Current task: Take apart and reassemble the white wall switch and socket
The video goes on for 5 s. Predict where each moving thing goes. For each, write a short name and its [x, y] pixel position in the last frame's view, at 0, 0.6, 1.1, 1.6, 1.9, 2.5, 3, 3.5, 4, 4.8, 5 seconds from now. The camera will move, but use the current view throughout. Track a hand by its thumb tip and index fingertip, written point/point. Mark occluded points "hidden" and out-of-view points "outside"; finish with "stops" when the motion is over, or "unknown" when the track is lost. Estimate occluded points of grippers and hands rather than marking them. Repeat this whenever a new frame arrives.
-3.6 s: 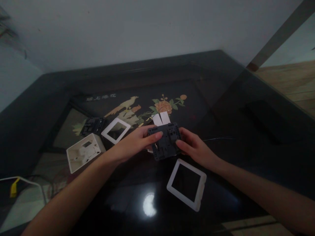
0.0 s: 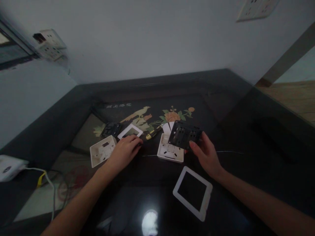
dark grey switch module: [185, 136] [136, 141] [118, 132] [137, 141] [148, 149] [151, 148] [152, 149] [154, 150] [153, 150] [148, 154] [145, 156]
white switch rocker: [172, 125] [172, 125] [172, 125] [172, 125] [172, 125] [172, 125] [173, 127] [176, 125] [156, 148] [152, 154] [150, 157]
left hand: [140, 145]/[143, 145] [127, 137]/[129, 128] [112, 129]/[112, 124] [131, 147]/[131, 138] [146, 161]/[144, 143] [148, 152]/[148, 140] [149, 153]/[149, 141] [152, 159]/[151, 143] [154, 164]/[152, 143] [156, 162]/[149, 145] [155, 161]/[148, 145]
right hand: [189, 141]/[189, 136] [138, 147]/[140, 140] [129, 139]/[134, 140] [144, 131]/[140, 133] [155, 143]/[154, 130] [170, 124]/[170, 123] [170, 127]/[164, 124] [177, 129]/[172, 122] [163, 159]/[155, 145] [155, 165]/[148, 153] [152, 172]/[148, 153]

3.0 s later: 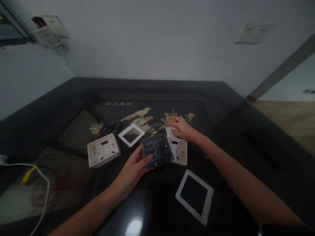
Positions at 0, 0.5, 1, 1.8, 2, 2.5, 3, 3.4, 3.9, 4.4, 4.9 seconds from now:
dark grey switch module: [157, 150] [160, 151] [160, 151] [154, 155] [152, 156] [158, 167] [157, 171] [158, 166] [156, 153] [155, 150] [154, 150]
white switch rocker: [176, 130] [179, 128] [166, 148] [160, 154] [159, 157] [168, 171] [168, 174] [168, 167] [163, 156] [160, 153] [159, 154]
white switch rocker: [169, 131] [169, 131] [169, 131] [169, 131] [169, 131] [169, 131] [169, 131] [169, 131] [169, 131] [173, 131] [180, 122]
left hand: [156, 154]/[154, 142] [158, 161]/[156, 144] [162, 165]/[158, 144] [163, 163]/[154, 146] [162, 163]/[153, 146] [158, 172]/[159, 156] [156, 174]/[161, 159] [160, 173]/[157, 152] [157, 157]/[152, 145] [158, 158]/[150, 144] [156, 159]/[148, 142]
right hand: [171, 130]/[166, 127] [179, 132]/[175, 125] [170, 161]/[163, 146] [162, 167]/[156, 154] [161, 173]/[158, 153] [167, 175]/[161, 163] [168, 176]/[161, 168] [167, 170]/[164, 161] [172, 129]/[170, 125] [172, 136]/[171, 128] [182, 121]/[183, 115]

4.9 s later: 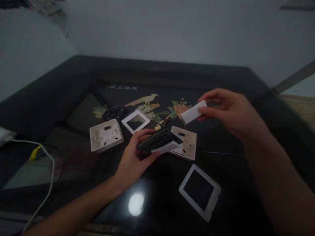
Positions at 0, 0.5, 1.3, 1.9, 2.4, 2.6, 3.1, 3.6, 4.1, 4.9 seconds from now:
dark grey switch module: [159, 141] [155, 137] [156, 138] [156, 141] [156, 151] [155, 152] [154, 153] [157, 145] [157, 141] [160, 155]
white switch rocker: [166, 147] [162, 147] [163, 150] [159, 150] hidden hidden hidden hidden [162, 147] [164, 154]
white switch rocker: [194, 112] [158, 143] [153, 144] [150, 146] [155, 158] [154, 160] [152, 159] [155, 151] [153, 139] [157, 156]
left hand: [160, 151]/[153, 132] [162, 152]/[152, 127] [160, 149]/[156, 133] [157, 147]/[157, 134] [152, 154]/[156, 137] [152, 155]/[157, 138] [152, 156]/[155, 141] [156, 151]/[156, 137] [157, 144]/[151, 128] [163, 172]/[162, 135]
right hand: [196, 111]/[198, 104] [168, 141]/[171, 137] [165, 141]/[165, 135] [163, 142]/[166, 128] [167, 151]/[158, 144] [167, 150]/[156, 147] [167, 150]/[162, 146] [164, 151]/[161, 138] [166, 142]/[163, 126] [206, 166]/[199, 154]

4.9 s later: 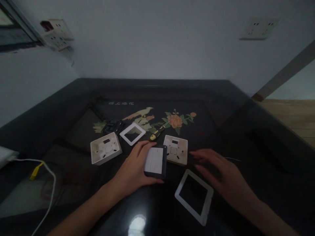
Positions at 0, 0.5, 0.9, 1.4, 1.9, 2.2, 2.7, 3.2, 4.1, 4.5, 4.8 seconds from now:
dark grey switch module: [156, 162] [129, 142] [136, 156] [140, 167] [141, 165] [140, 165] [138, 164] [140, 164] [137, 163] [133, 165] [133, 165]
white switch rocker: [159, 161] [132, 140] [140, 155] [143, 165] [143, 165] [142, 165] [140, 163] [141, 164] [139, 162] [136, 163] [136, 163]
white switch rocker: [150, 160] [125, 142] [133, 155] [136, 166] [137, 166] [136, 167] [135, 166] [136, 166] [135, 165] [127, 165] [127, 165]
white square faceplate frame: [194, 196] [203, 183] [178, 145] [171, 146] [175, 134] [169, 132] [152, 118] [148, 120] [148, 120] [146, 120] [144, 117]
white mounting box: [176, 150] [176, 150] [176, 150] [172, 149] [175, 138] [171, 137] [168, 143] [168, 143] [164, 137] [154, 135] [152, 134]
yellow and black screwdriver: [157, 134] [157, 134] [157, 134] [157, 134] [157, 134] [157, 134] [157, 134] [157, 134] [157, 134] [145, 136] [142, 136]
left hand: [160, 179]/[156, 143] [137, 153]/[129, 131] [140, 168]/[140, 142] [143, 182]/[145, 151] [146, 180]/[147, 149] [145, 177]/[148, 151] [143, 176]/[144, 150] [146, 178]/[146, 151] [145, 170]/[144, 147] [141, 123]/[140, 118] [139, 115]/[136, 112]
right hand: [196, 167]/[188, 157] [203, 193]/[196, 172] [178, 158]/[172, 141] [172, 160]/[165, 143] [171, 143]/[173, 129] [167, 141]/[167, 129] [149, 124]/[150, 116] [147, 125]/[148, 117] [154, 144]/[154, 128] [145, 142]/[146, 128] [143, 142]/[145, 128]

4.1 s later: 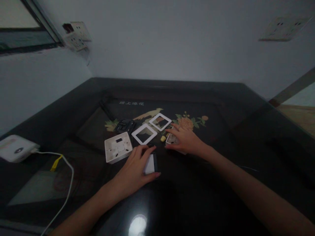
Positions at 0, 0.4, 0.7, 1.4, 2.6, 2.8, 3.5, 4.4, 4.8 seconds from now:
dark grey switch module: [149, 165] [144, 166] [144, 166] [144, 166] [147, 163] [149, 155] [152, 152] stops
white switch rocker: [151, 164] [149, 165] [149, 165] [149, 165] [148, 166] [150, 164] [156, 152] stops
white switch rocker: [147, 167] [139, 166] [139, 166] [139, 166] [142, 162] [145, 156] [147, 149] stops
white square faceplate frame: [160, 122] [158, 121] [155, 118] [140, 125] [135, 123] stops
white square faceplate frame: [144, 134] [144, 134] [144, 134] [136, 130] stops
white mounting box: [176, 140] [166, 138] [164, 136] [156, 129] stops
white mounting box: [119, 147] [119, 147] [119, 147] [119, 147] [125, 152] [123, 156] stops
black socket module: [125, 127] [125, 127] [125, 125] [124, 121] [118, 130] [117, 130] [120, 130] [123, 128] [123, 128]
yellow and black screwdriver: [165, 137] [156, 137] [154, 137] hidden hidden hidden hidden hidden hidden
left hand: [157, 172]/[156, 149] [153, 124]/[152, 119] [150, 116]/[147, 113] [130, 122]/[129, 118] [122, 131]/[122, 123] [123, 132]/[122, 123] [126, 131]/[126, 123] [206, 213]/[203, 210] [206, 206]/[203, 212]
right hand: [166, 147]/[166, 130] [157, 144]/[158, 130] [154, 143]/[156, 130] [144, 135]/[148, 126] [143, 177]/[140, 158] [145, 168]/[144, 151] [172, 176]/[165, 167] [194, 183]/[175, 177] [189, 183]/[172, 177]

